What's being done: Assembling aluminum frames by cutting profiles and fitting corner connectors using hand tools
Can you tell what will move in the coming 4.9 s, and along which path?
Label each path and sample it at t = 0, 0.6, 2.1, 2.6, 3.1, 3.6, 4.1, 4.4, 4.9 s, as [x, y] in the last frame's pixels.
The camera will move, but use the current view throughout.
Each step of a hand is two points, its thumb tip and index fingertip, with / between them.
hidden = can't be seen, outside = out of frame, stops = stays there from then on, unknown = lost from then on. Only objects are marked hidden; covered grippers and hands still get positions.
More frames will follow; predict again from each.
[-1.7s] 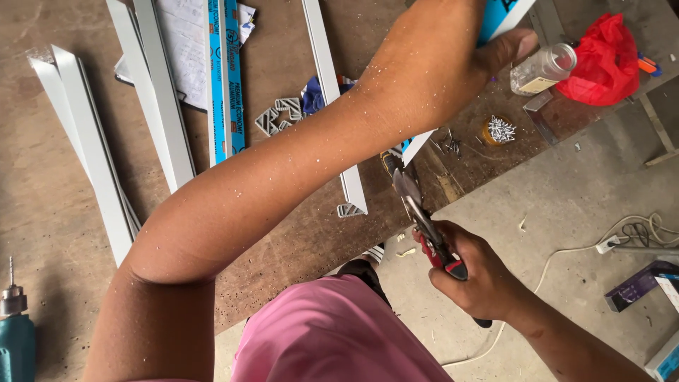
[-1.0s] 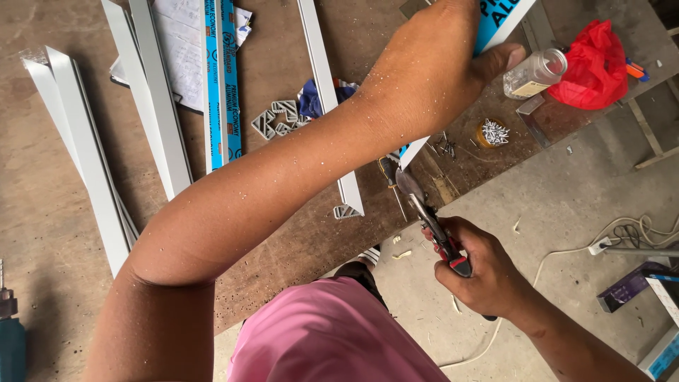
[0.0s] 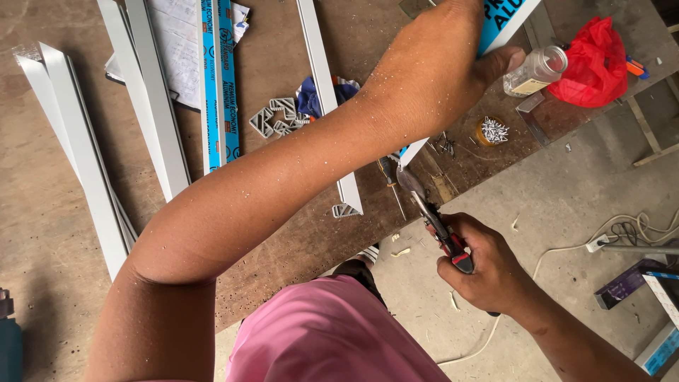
red-handled tin snips: [439, 229] [437, 223] [593, 194] [471, 223] [513, 202] [466, 148] [456, 153] stops
aluminum profile with blue film: [504, 21] [501, 26] hidden [297, 80] [324, 62] [320, 84] stops
aluminum profile with blue film: [211, 74] [211, 74] [211, 74] [211, 74] [211, 74] [221, 102] [230, 112] [200, 120] [206, 27]
right hand: [445, 258]/[430, 233] [446, 250]/[447, 241] [574, 206]/[576, 177] [473, 228]/[465, 222] [510, 198]/[512, 206] [449, 159]/[457, 141] [291, 187]/[283, 169] [290, 170]/[287, 160] [407, 202]/[415, 186]

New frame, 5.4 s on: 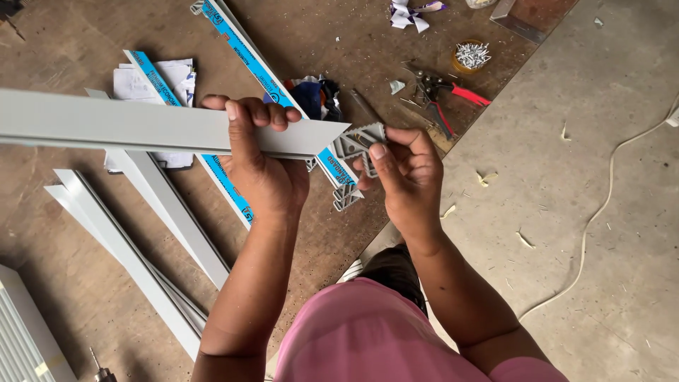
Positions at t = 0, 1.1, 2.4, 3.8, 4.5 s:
aluminum profile with blue film: [117, 124] [198, 244] [255, 240] [105, 359] [136, 328]
gray corner connector: [363, 146] [401, 137] [449, 195] [340, 197] [342, 200]
black and orange screwdriver: [380, 149] [380, 149] [380, 149] [378, 153] [391, 171]
left hand: [231, 108]/[224, 95] [312, 162]/[289, 165] [430, 231]/[395, 192] [356, 210]/[319, 220] [349, 209]/[315, 223]
right hand: [376, 148]/[380, 137] [424, 131]/[421, 121] [453, 186]/[443, 198] [379, 175]/[389, 163] [400, 191]/[399, 193]

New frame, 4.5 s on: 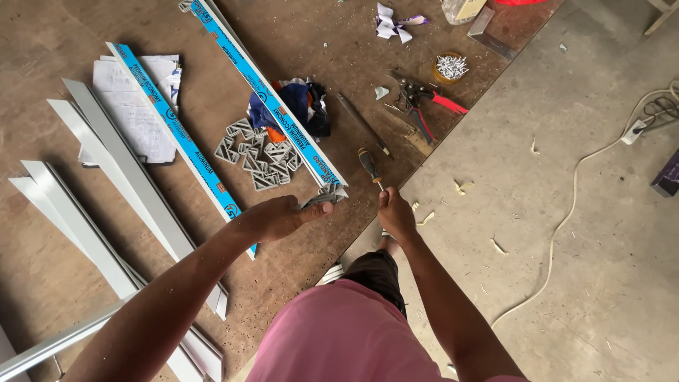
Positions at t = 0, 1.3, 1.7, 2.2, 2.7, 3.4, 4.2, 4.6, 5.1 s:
aluminum profile with blue film: [111, 313] [87, 295] [156, 227] [137, 241] [284, 153] [341, 204] [383, 319] [372, 307] [363, 299]
gray corner connector: [326, 195] [340, 160] [344, 173] [347, 159] [304, 140] [360, 190] [364, 227] [368, 226] [358, 203]
black and orange screwdriver: [373, 173] [433, 121] [582, 103] [468, 110] [369, 117] [394, 76] [383, 161] [379, 198] [433, 42]
left hand: [333, 203]/[298, 220] [335, 170]/[301, 194] [348, 206]/[341, 183] [362, 203]/[322, 180] [331, 161]/[280, 183] [398, 214]/[339, 222] [396, 254]/[361, 237] [385, 247]/[367, 230] [377, 220]/[360, 215]
right hand: [382, 193]/[381, 195] [455, 204]/[446, 210] [503, 220]/[506, 210] [535, 214]/[525, 233] [414, 186]/[406, 191] [456, 130]/[447, 141] [538, 67]/[528, 67] [478, 161]/[473, 179] [511, 107]/[498, 125]

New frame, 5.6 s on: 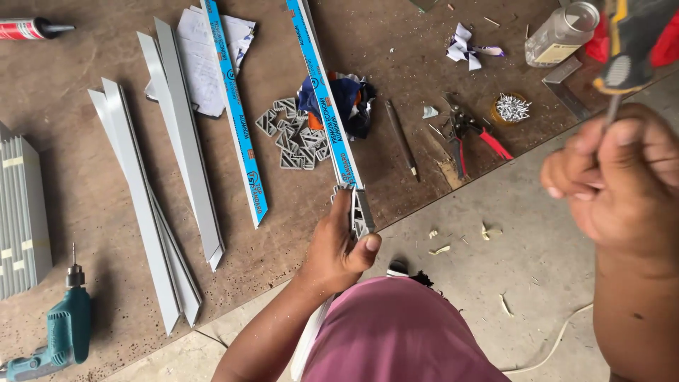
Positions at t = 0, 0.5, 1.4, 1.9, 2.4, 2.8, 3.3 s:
aluminum profile with blue film: [324, 302] [332, 302] [343, 299] [344, 296] [351, 290] [364, 290] [355, 295]
gray corner connector: [361, 213] [368, 211] [373, 210] [374, 205] [376, 201] [388, 202] [449, 230]
black and orange screwdriver: [628, 53] [591, 74] [397, 188] [484, 122] [405, 182] [419, 180] [503, 136]
left hand: [377, 236]/[357, 219] [381, 238]/[362, 224] [381, 231]/[375, 212] [383, 231]/[375, 213] [392, 224]/[371, 216] [407, 223]/[382, 215] [482, 255]/[419, 214]
right hand: [614, 135]/[584, 154] [553, 178]/[535, 182] [464, 217]/[452, 230] [506, 194]/[489, 217] [467, 213]/[467, 233] [480, 211]/[480, 231] [548, 183]/[531, 204]

